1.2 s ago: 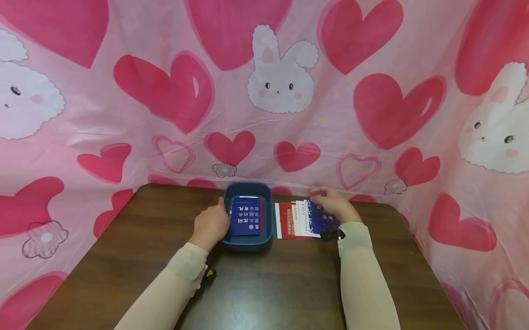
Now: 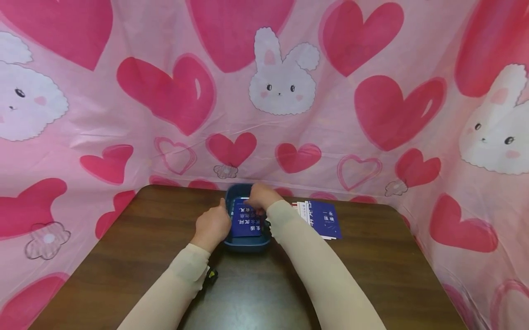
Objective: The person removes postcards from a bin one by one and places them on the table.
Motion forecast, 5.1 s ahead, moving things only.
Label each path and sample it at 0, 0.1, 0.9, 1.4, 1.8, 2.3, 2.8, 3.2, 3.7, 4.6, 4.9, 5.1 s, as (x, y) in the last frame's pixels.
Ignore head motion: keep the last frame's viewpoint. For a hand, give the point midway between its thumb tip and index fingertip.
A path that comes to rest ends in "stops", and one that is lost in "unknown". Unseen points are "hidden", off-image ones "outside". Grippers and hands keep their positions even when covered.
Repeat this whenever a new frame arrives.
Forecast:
blue postcard with four rows of white text: (246, 218) (247, 218) (246, 219) (250, 213) (254, 209) (291, 195) (325, 200) (335, 206) (330, 216) stops
right hand: (248, 204) (248, 203) (247, 209) (252, 196) (257, 197) (293, 182) (332, 187) (342, 196) (339, 204) (335, 210) (338, 206) (336, 204)

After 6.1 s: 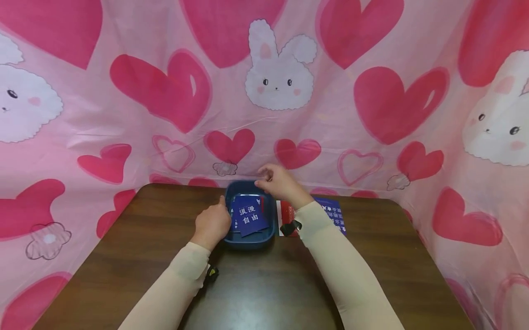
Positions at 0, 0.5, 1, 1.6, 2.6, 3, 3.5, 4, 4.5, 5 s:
blue postcard with four characters (浪漫自由): (250, 216) (249, 216) (248, 217) (256, 211) (311, 193) (326, 199) (330, 212) stops
right hand: (255, 181) (249, 201) (249, 207) (254, 193) (318, 181) (335, 186) (341, 200) (341, 207) (342, 207) (323, 187)

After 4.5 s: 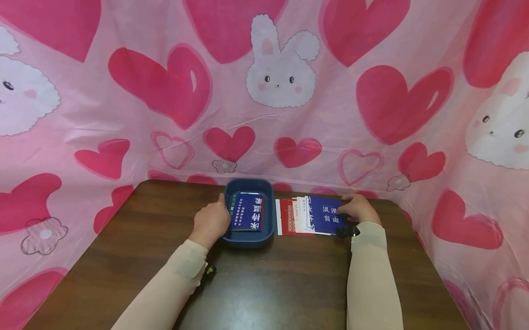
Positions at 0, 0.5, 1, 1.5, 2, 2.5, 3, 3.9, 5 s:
blue postcard with bold heading and small text (保持温柔): (249, 212) (249, 212) (249, 212) (245, 214) (245, 212) (245, 213) (254, 199) (298, 190) (338, 208)
right hand: (342, 207) (323, 186) (274, 189) (244, 196) (247, 202) (247, 205) (252, 183) (304, 178) (345, 198)

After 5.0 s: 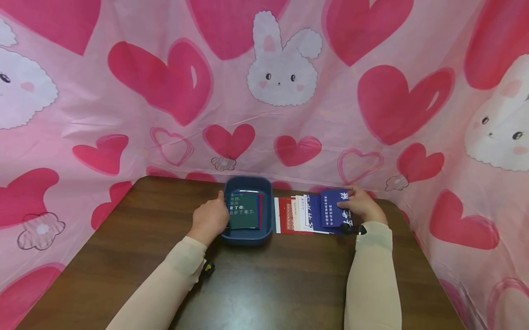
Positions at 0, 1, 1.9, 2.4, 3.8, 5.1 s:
blue postcard with bold heading and small text (保持温柔): (336, 207) (329, 214) (331, 214) (328, 219) stops
dark green postcard with white text: (244, 211) (244, 211) (244, 211) (244, 211) (241, 211) (289, 188)
right hand: (344, 198) (339, 206) (337, 201) (308, 185) (245, 204) (295, 179)

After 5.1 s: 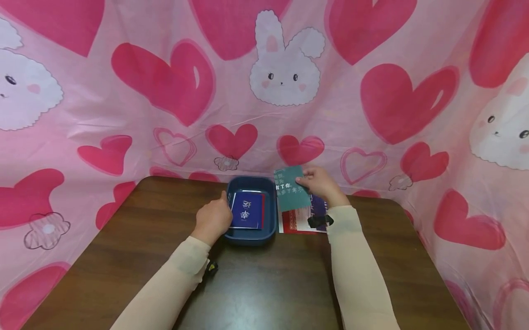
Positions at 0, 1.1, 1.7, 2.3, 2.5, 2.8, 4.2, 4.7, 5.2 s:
dark green postcard with white text: (292, 188) (341, 198) (345, 207) (342, 212) stops
right hand: (298, 179) (348, 191) (351, 201) (347, 207) (347, 211) (346, 212) (318, 193) (275, 184) (249, 197)

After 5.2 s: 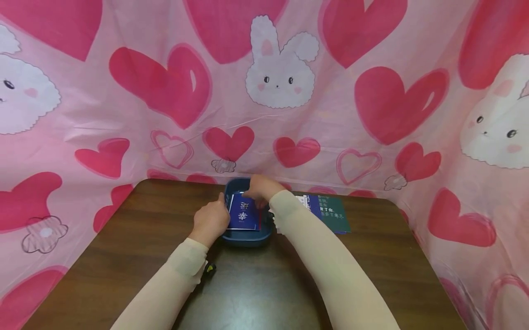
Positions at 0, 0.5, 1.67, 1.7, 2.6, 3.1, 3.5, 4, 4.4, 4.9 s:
blue postcard with two characters (幸运): (244, 212) (244, 212) (275, 195) (277, 195) (317, 196) (341, 199) (340, 206) (337, 212) stops
right hand: (247, 198) (244, 206) (279, 187) (281, 186) (323, 187) (349, 189) (347, 199) (344, 206) (343, 208) (341, 204)

